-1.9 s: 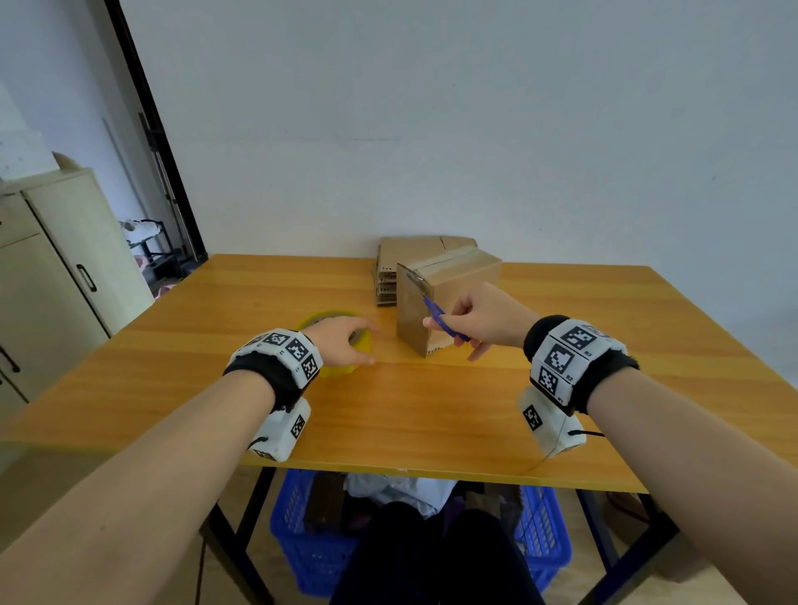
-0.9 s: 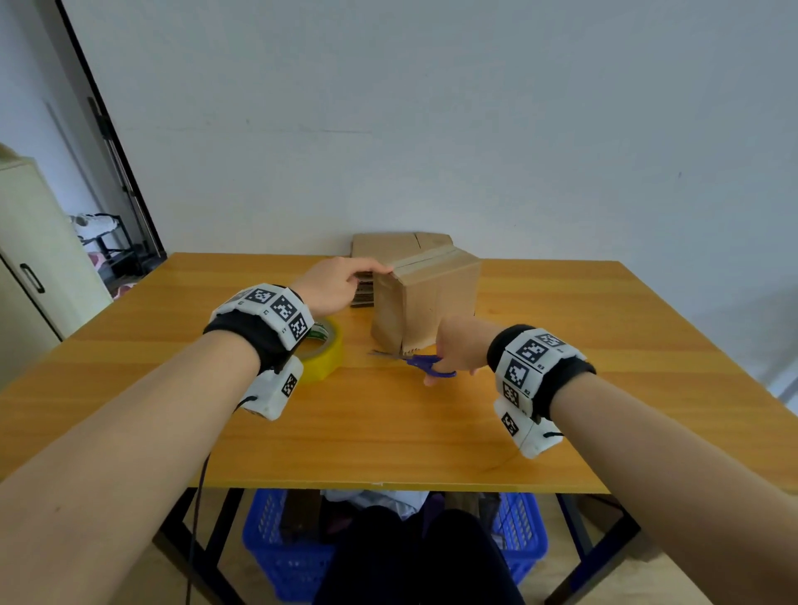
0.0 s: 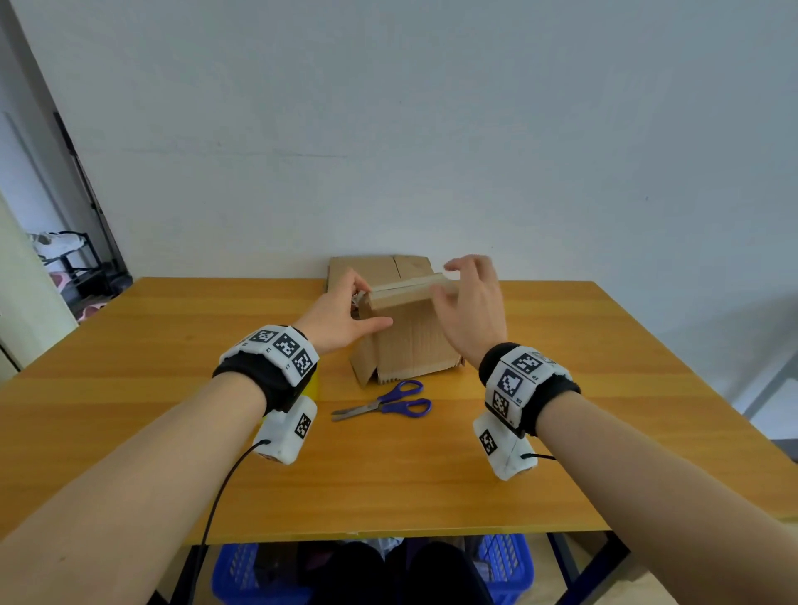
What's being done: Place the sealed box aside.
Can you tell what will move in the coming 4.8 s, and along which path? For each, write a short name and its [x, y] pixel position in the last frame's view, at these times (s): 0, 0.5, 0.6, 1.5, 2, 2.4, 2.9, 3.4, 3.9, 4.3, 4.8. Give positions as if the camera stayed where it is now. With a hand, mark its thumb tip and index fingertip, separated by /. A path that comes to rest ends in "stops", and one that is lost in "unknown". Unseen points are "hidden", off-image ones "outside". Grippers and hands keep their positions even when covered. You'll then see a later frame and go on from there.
small cardboard box: [407, 328] [416, 323] [417, 322] [424, 313] [427, 308] [428, 299] [434, 317] [459, 298] [490, 295] [521, 282] [542, 269]
left hand: [392, 318]/[369, 290] [391, 310]/[381, 279] [390, 308]/[380, 274] [413, 279]/[378, 283] [392, 270]/[384, 286] [398, 275]/[386, 275] [395, 264]/[388, 283] [417, 313]/[412, 271] [453, 283]/[449, 265] [498, 240]/[484, 260] [518, 245]/[508, 253]
right hand: [438, 282]/[446, 266] [450, 285]/[467, 268] [448, 286]/[464, 270] [438, 277]/[470, 284] [483, 270]/[482, 286] [471, 272]/[475, 281] [480, 303]/[483, 297] [498, 335]/[510, 294] [527, 308]/[534, 273] [552, 268]/[558, 262] [568, 281]/[577, 258]

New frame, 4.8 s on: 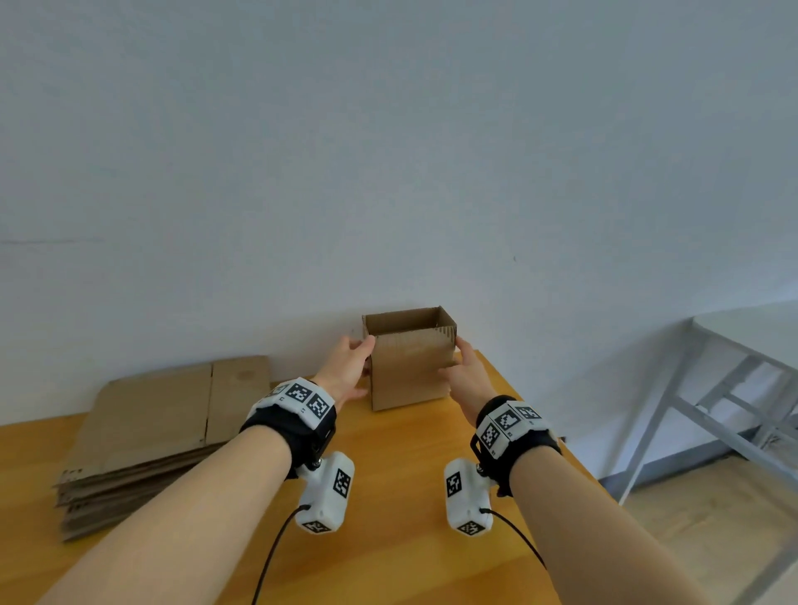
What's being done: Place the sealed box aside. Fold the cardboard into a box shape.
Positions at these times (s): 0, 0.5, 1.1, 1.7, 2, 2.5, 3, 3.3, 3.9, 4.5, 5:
small cardboard box: [172, 414] [172, 414] [172, 414] [177, 406] [177, 405] [204, 460] [250, 506] [250, 496] [240, 501] [247, 508] [241, 524]
left hand: [373, 337]/[367, 343] [290, 367]/[309, 363] [23, 458]/[75, 434] [92, 430]/[82, 414] [87, 453]/[73, 428] [88, 522]/[76, 486] [137, 552]/[130, 506] [134, 504]/[125, 465] [83, 475]/[144, 467] [139, 483]/[194, 462] [122, 514]/[200, 492]
right hand: [441, 373]/[450, 338] [434, 400]/[453, 372] [252, 416]/[277, 392] [234, 425]/[277, 387] [237, 416]/[287, 360] [283, 452]/[324, 403] [336, 496]/[367, 447] [333, 493]/[357, 440] [328, 484]/[338, 439] [325, 436]/[345, 431] [335, 458]/[320, 443]

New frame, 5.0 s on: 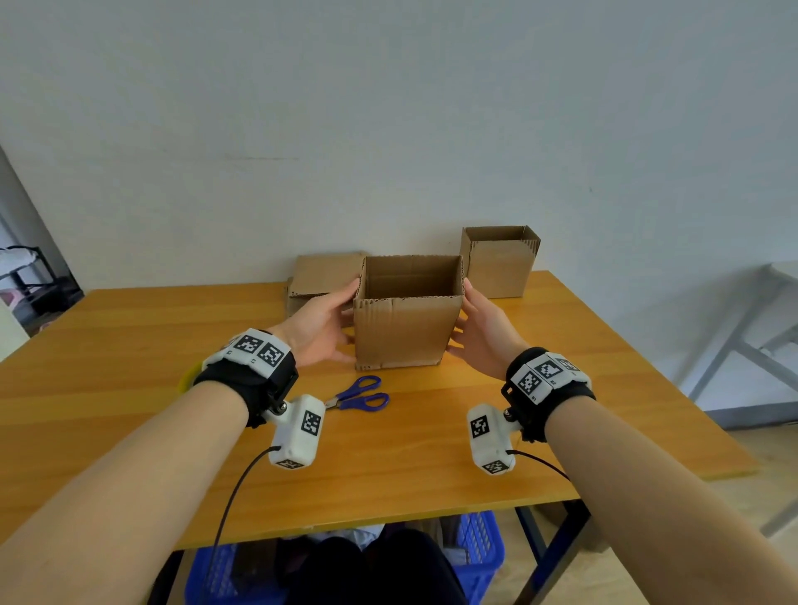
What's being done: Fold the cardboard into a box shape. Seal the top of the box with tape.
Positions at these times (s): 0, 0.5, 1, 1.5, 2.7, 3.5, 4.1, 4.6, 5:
yellow tape roll: [194, 378] [194, 378] [194, 378] [194, 378] [194, 378] [194, 378] [194, 378] [226, 406] [221, 383]
small cardboard box: [407, 313] [400, 311] [391, 307] [387, 310] [387, 320] [388, 325] stops
left hand: [363, 283]/[385, 293] [368, 305]/[356, 274] [357, 304]/[341, 264] [351, 273]/[338, 267] [345, 292]/[364, 282] [376, 318]/[373, 288] [330, 349]/[329, 291] [255, 420]/[279, 364] [269, 377]/[282, 350]
right hand: [462, 282]/[443, 288] [442, 301]/[441, 290] [428, 290]/[436, 261] [412, 312]/[427, 268] [410, 325]/[414, 276] [399, 310]/[412, 260] [386, 308]/[375, 276] stops

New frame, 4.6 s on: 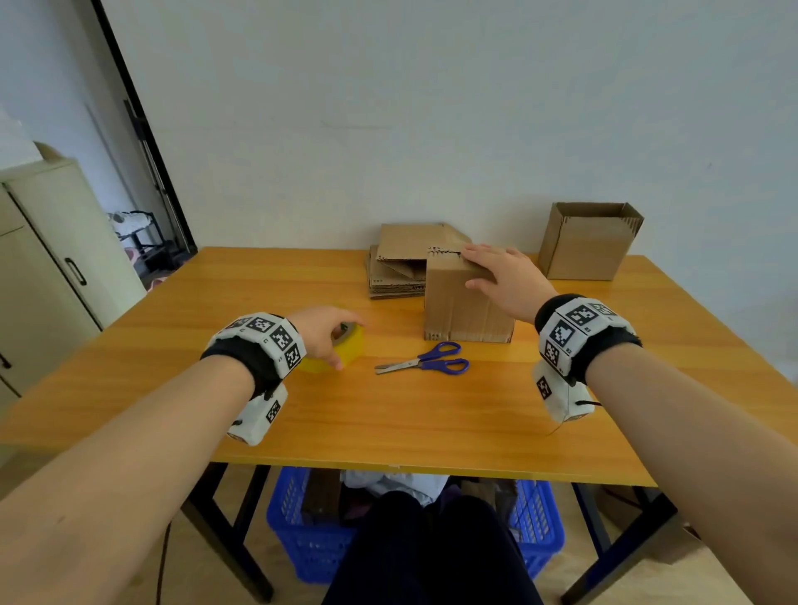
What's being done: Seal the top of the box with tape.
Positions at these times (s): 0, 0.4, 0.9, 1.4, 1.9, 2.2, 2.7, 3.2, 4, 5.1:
yellow tape roll: [332, 347] [337, 318] [465, 178] [557, 153] [544, 159] [537, 149] [526, 161] [513, 160] [516, 157] [551, 159]
left hand: [344, 368]/[366, 322] [361, 330]/[372, 307] [427, 252]/[438, 232] [471, 254]/[488, 236] [469, 252]/[471, 215] [469, 215]/[452, 222] [439, 240]/[446, 220] [440, 203]/[427, 209] [442, 209]/[438, 215] [447, 207]/[448, 214]
right hand: [469, 278]/[462, 246] [469, 276]/[460, 246] [467, 277]/[460, 247] [485, 234]/[477, 216] [483, 221]/[479, 222] [494, 210]/[489, 213] [487, 221]/[493, 218] [504, 218]/[510, 214] [513, 220]/[511, 219] [525, 252]/[532, 243]

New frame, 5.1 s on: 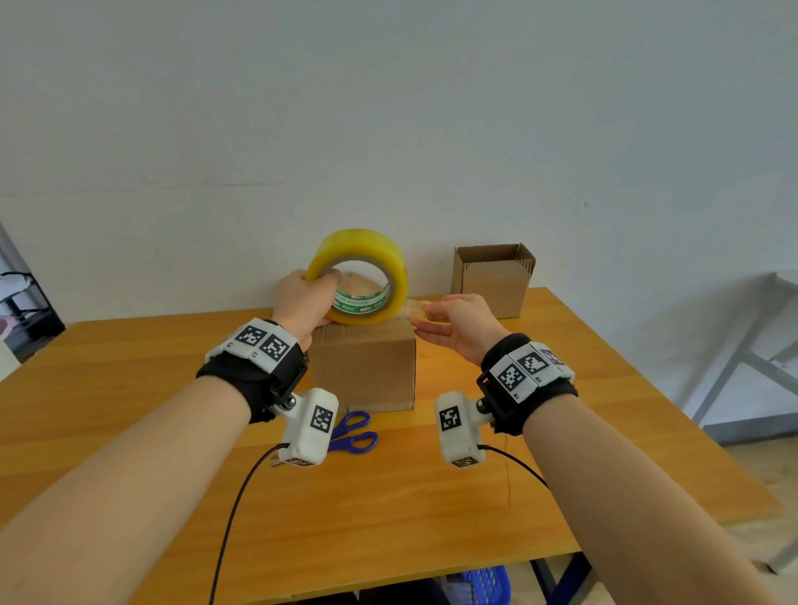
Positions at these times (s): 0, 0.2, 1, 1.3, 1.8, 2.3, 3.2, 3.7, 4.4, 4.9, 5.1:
yellow tape roll: [357, 277] [354, 277] [362, 279] [361, 279] [361, 278] [364, 279] [296, 279] [268, 301] [269, 321] stops
left hand: [337, 270]/[340, 277] [335, 255]/[335, 274] [353, 266]/[346, 278] [350, 273]/[346, 281] [357, 285]/[350, 287] [357, 280]/[352, 283] [270, 256]/[269, 250] [233, 284]/[242, 268] [239, 305]/[244, 294] [240, 312]/[244, 300] [245, 318]/[245, 307]
right hand: [423, 309]/[430, 298] [427, 307]/[439, 289] [421, 321]/[424, 321] [413, 322]/[417, 323] [395, 323]/[415, 313] [368, 357]/[387, 300] [369, 354]/[385, 303] [370, 356]/[384, 302] [371, 357]/[385, 301] [312, 367]/[328, 290] [306, 364]/[320, 298]

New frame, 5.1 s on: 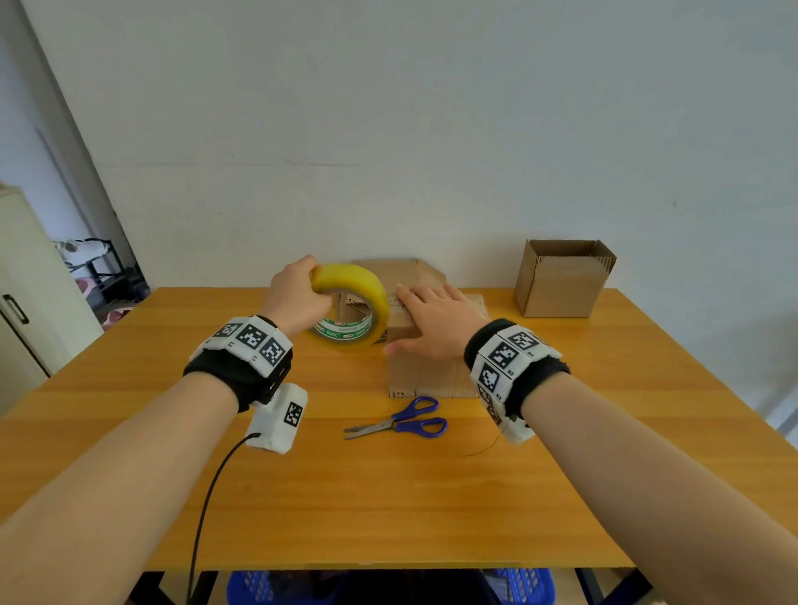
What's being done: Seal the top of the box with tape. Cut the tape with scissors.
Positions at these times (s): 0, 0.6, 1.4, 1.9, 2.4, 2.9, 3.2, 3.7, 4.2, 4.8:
yellow tape roll: [347, 306] [326, 338] [327, 347] [334, 355] [333, 361] stops
blue-handled scissors: [397, 422] [397, 422] [397, 422] [397, 422] [397, 422] [397, 419] [409, 386] [412, 361] [402, 346] [406, 345]
left hand: [325, 295]/[326, 284] [334, 333]/[339, 303] [359, 342]/[342, 321] [372, 338]/[367, 315] [370, 340]/[369, 324] stops
right hand: [382, 344]/[396, 281] [396, 347]/[398, 289] [407, 342]/[402, 291] [413, 329]/[415, 297] [431, 419]/[418, 396] [431, 417]/[430, 408] [428, 400]/[430, 405] [407, 352]/[420, 392] [398, 346]/[406, 375] [401, 339]/[410, 374]

